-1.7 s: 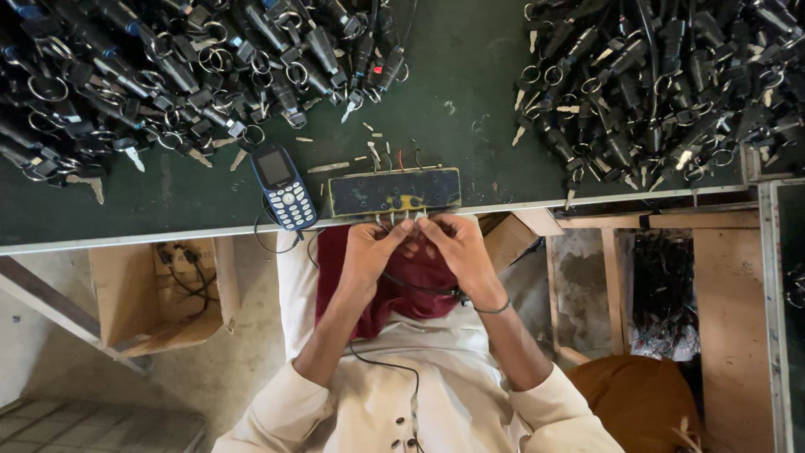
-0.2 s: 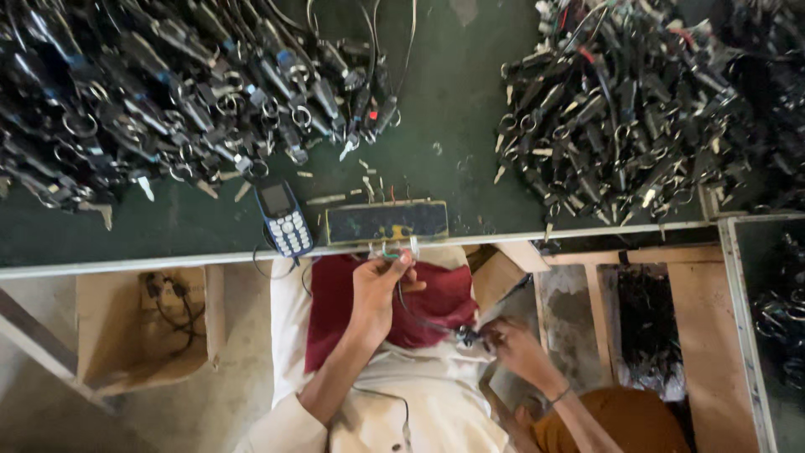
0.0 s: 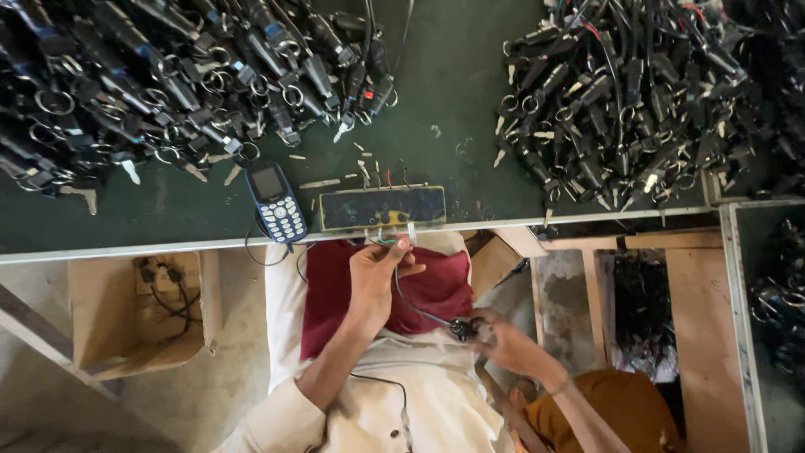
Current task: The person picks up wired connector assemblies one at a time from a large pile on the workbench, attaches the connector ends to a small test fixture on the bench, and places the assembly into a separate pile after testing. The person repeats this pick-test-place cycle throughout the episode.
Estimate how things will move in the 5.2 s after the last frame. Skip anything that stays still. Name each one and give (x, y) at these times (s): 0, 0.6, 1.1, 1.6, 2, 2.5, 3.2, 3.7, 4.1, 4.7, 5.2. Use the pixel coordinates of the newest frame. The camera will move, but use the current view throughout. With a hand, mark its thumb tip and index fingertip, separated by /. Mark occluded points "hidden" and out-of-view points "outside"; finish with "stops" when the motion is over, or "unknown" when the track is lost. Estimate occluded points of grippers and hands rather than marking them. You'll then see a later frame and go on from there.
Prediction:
black ignition switch with wire leads: (450, 326) (475, 313) (466, 297) (433, 276) (424, 274) (427, 275) (325, 35) hidden hidden hidden hidden
black-headed keys on a ring: (479, 331) (509, 313) (495, 296) (627, 255) (487, 262) (461, 262) (382, 69) hidden hidden hidden hidden
pair of black wired ignition switches: (370, 81) (370, 81) (370, 81) (370, 81) (370, 81) (370, 81) (370, 81) (367, 62) (403, 44) (362, 49) (329, 36)
left hand: (403, 244)/(409, 247) (464, 328)/(452, 275) (477, 314)/(468, 289) (444, 287)/(443, 265) (434, 290)/(434, 262) (433, 293)/(437, 256) (328, 58)/(332, 3) (180, 131)/(186, 97) (236, 212)/(240, 182) (247, 247)/(251, 222) (183, 188)/(182, 154)
right hand: (479, 342)/(475, 324) (501, 324)/(506, 312) (498, 306)/(500, 292) (616, 253)/(612, 230) (472, 267)/(470, 255) (453, 267)/(452, 255) (584, 101)/(579, 84) outside outside outside outside

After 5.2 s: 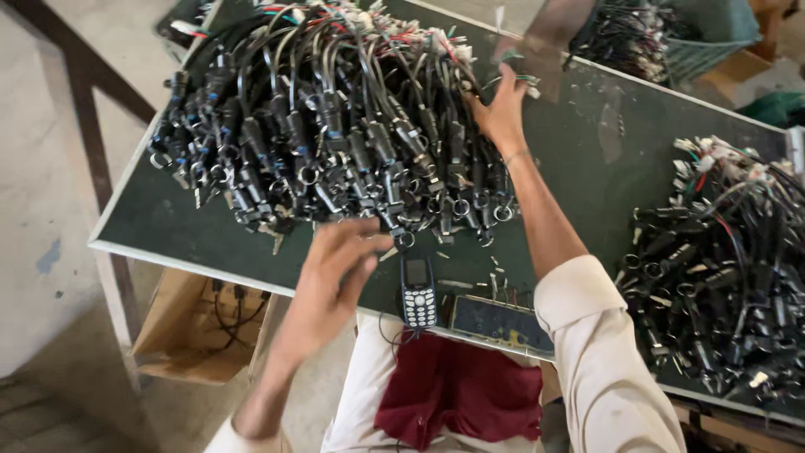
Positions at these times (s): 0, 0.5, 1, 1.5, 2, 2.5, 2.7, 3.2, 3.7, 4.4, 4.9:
black ignition switch with wire leads: hidden hidden hidden hidden hidden (694, 218) (735, 221) (543, 366) (501, 384) (506, 410) (495, 400)
left hand: (367, 265)/(384, 242) (363, 109)/(351, 58) (335, 82)/(324, 31) (327, 169)/(315, 118) (412, 433)/(424, 419) (432, 438)/(443, 408) (457, 441)/(471, 413) (568, 400)/(584, 363) (503, 382)/(505, 399) (507, 403)/(512, 400) (490, 388)/(493, 383)
right hand: (463, 83)/(494, 58) (483, 101)/(472, 98) (494, 55)/(493, 40) (554, 131)/(538, 99) (769, 305)/(759, 304) (675, 182)/(699, 191) (737, 188)/(763, 186) (494, 403)/(502, 377) (538, 381)/(525, 376) (540, 403)/(546, 399) (535, 409)/(544, 401)

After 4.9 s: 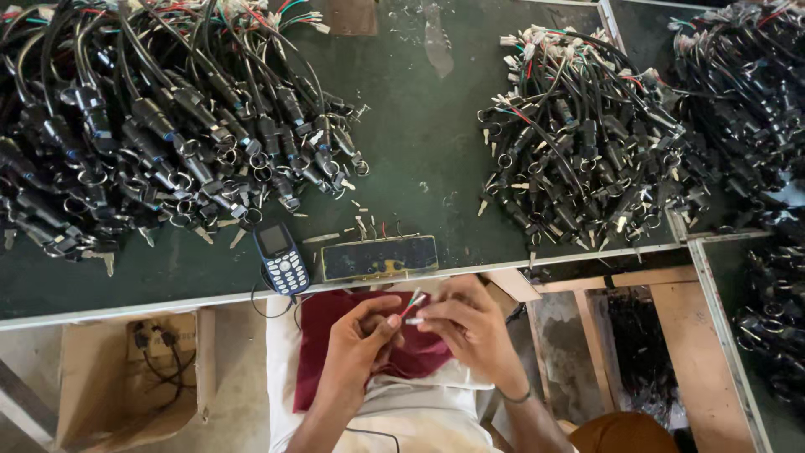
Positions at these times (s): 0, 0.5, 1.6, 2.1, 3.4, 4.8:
black ignition switch with wire leads: (396, 330) (391, 327) (392, 326) (387, 323) (376, 340) (388, 340)
left hand: (393, 321)/(397, 316) (394, 322)/(398, 317) (388, 309)/(389, 307) (383, 306)/(382, 289) (375, 317)/(387, 318) (388, 316)/(398, 323)
right hand: (429, 322)/(432, 311) (418, 304)/(416, 292) (432, 301)/(424, 294) (442, 310)/(431, 304) (426, 298)/(404, 287) (407, 305)/(403, 300)

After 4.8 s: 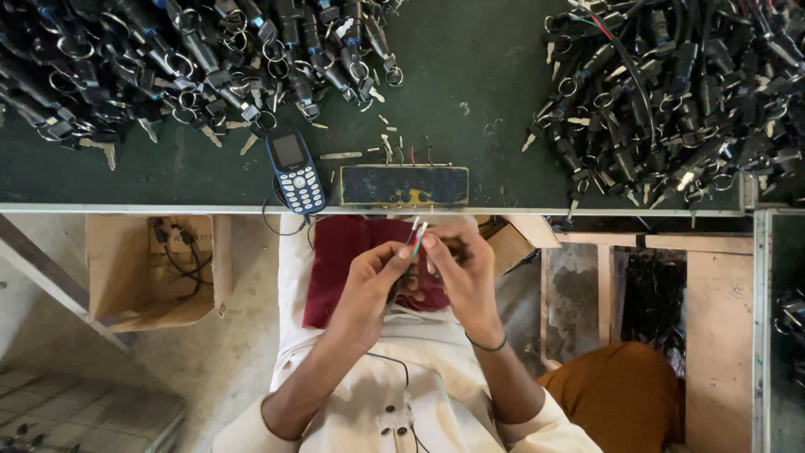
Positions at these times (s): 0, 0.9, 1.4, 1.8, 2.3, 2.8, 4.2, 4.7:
left hand: (405, 249)/(415, 258) (411, 248)/(415, 251) (410, 255)/(415, 261) (415, 253)/(414, 255) (407, 258)/(408, 261) (414, 263)/(418, 260) (408, 226)/(410, 236) (412, 223)/(408, 225)
right hand: (427, 241)/(423, 235) (438, 241)/(422, 232) (419, 238)/(411, 233) (425, 235)/(412, 235) (416, 245)/(406, 246) (427, 246)/(426, 253) (448, 240)/(434, 238) (430, 229)/(427, 244)

